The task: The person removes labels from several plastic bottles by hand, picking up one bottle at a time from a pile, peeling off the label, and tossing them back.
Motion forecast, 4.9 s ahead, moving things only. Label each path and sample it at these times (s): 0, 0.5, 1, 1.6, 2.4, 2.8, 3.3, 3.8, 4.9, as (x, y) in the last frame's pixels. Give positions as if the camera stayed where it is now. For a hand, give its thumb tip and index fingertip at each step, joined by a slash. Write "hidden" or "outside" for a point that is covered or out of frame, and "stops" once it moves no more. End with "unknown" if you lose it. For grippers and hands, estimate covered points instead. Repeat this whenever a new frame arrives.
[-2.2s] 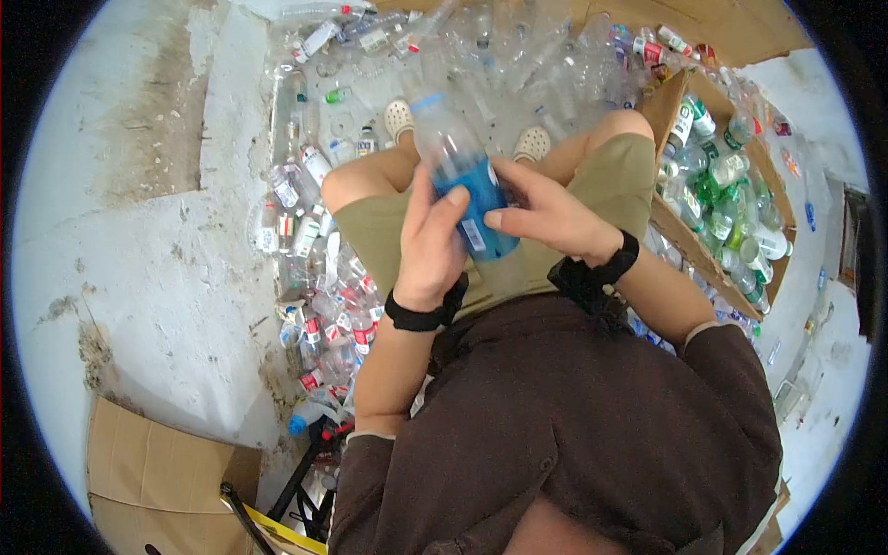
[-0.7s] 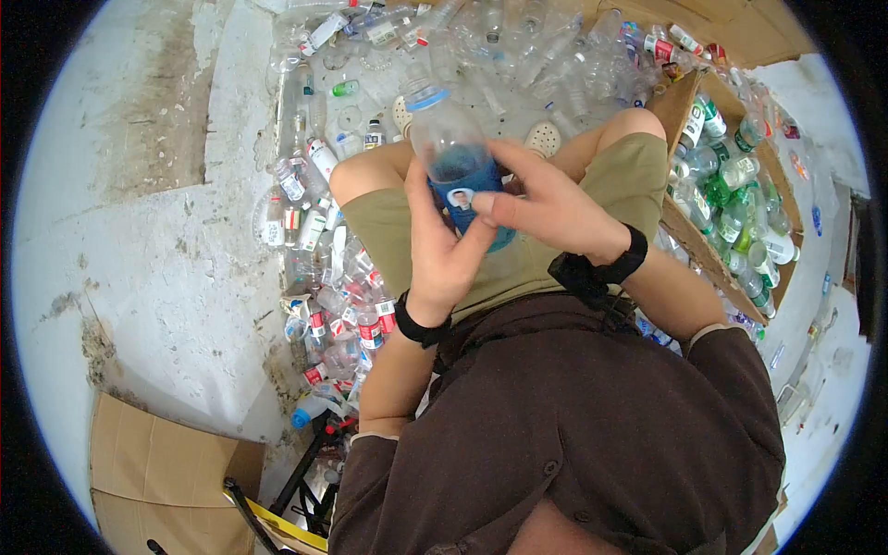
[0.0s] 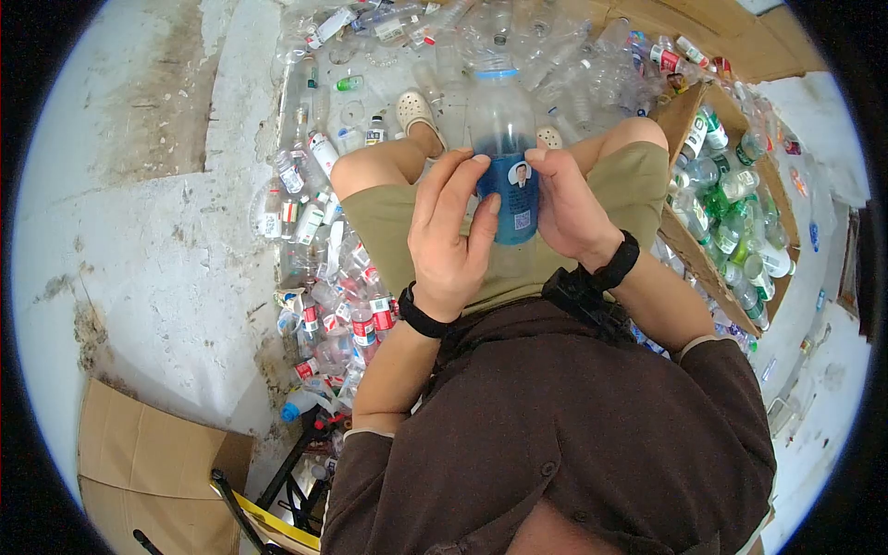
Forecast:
clear plastic bottle with blue label: (506, 172) (509, 170) (506, 186) (519, 191) (481, 164) (478, 169) (477, 179) (494, 187) (520, 210)
left hand: (488, 199)/(479, 163) (494, 195)/(487, 167) (474, 189)/(471, 173) (485, 211)/(492, 200) (504, 208)/(441, 143) (499, 210)/(437, 145) (500, 218)/(437, 150) (519, 223)/(450, 149) (515, 224)/(483, 162)
right hand: (524, 150)/(489, 141) (523, 160)/(506, 146) (523, 164)/(499, 163) (517, 182)/(495, 169) (503, 193)/(513, 142) (507, 185)/(506, 166) (504, 184)/(504, 171) (509, 174)/(503, 135) (527, 170)/(521, 139)

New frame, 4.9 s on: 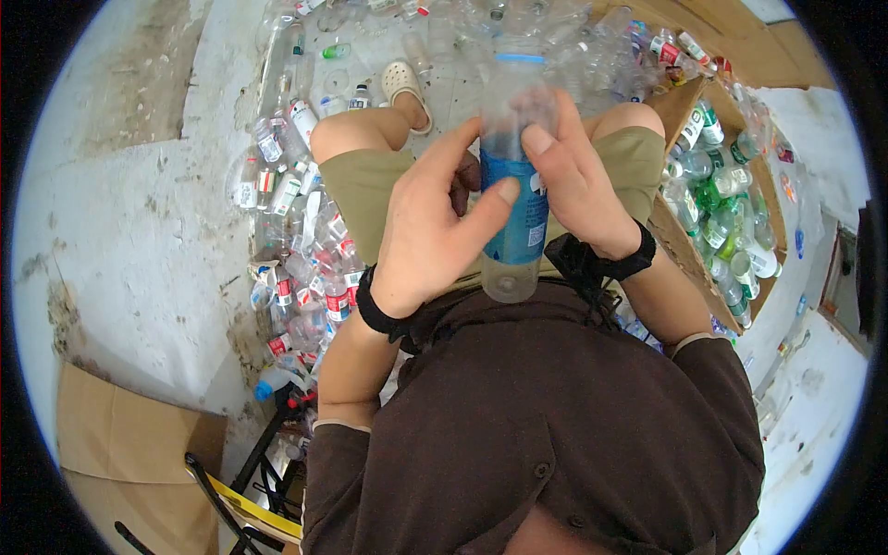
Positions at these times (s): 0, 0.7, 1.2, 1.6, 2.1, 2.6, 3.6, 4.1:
clear plastic bottle with blue label: (515, 178) (503, 177) (502, 185) (506, 188) (508, 189) (508, 193) (513, 208) (518, 197)
left hand: (508, 192)/(476, 124) (487, 185)/(479, 153) (483, 183)/(461, 179) (469, 178)/(468, 171) (494, 184)/(474, 174) (463, 181)/(461, 157) (470, 197)/(483, 182) (472, 192)/(468, 178)
right hand: (527, 133)/(519, 102) (496, 161)/(513, 107) (500, 160)/(511, 117) (507, 142)/(507, 109) (510, 153)/(513, 111) (520, 140)/(502, 111) (515, 142)/(506, 133) (529, 133)/(508, 117)

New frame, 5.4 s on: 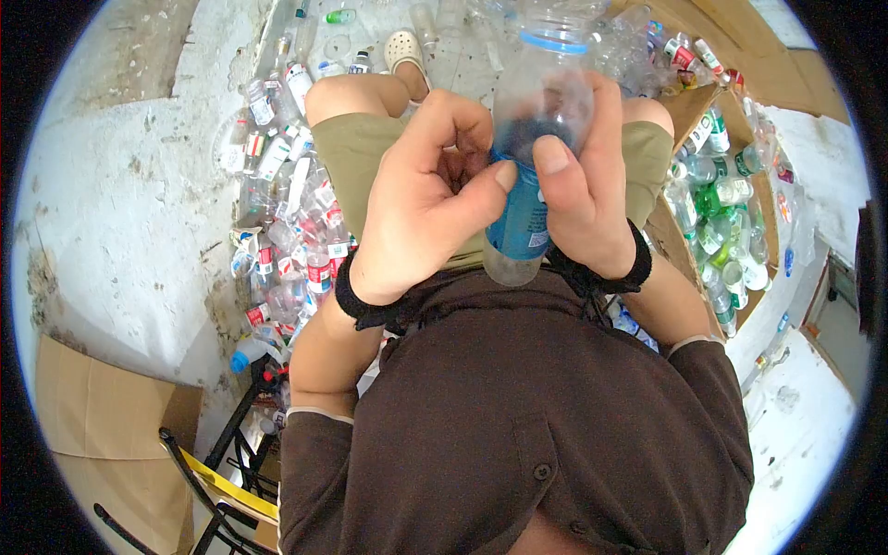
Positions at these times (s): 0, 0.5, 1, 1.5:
clear plastic bottle with blue label: (533, 155) (525, 175) (546, 163) (545, 154)
left hand: (510, 176)/(485, 145) (488, 156)/(475, 145) (516, 187)/(494, 145) (497, 169)/(513, 152)
right hand: (531, 145)/(557, 76) (531, 162)/(550, 92) (570, 131)/(576, 70) (547, 133)/(578, 66)

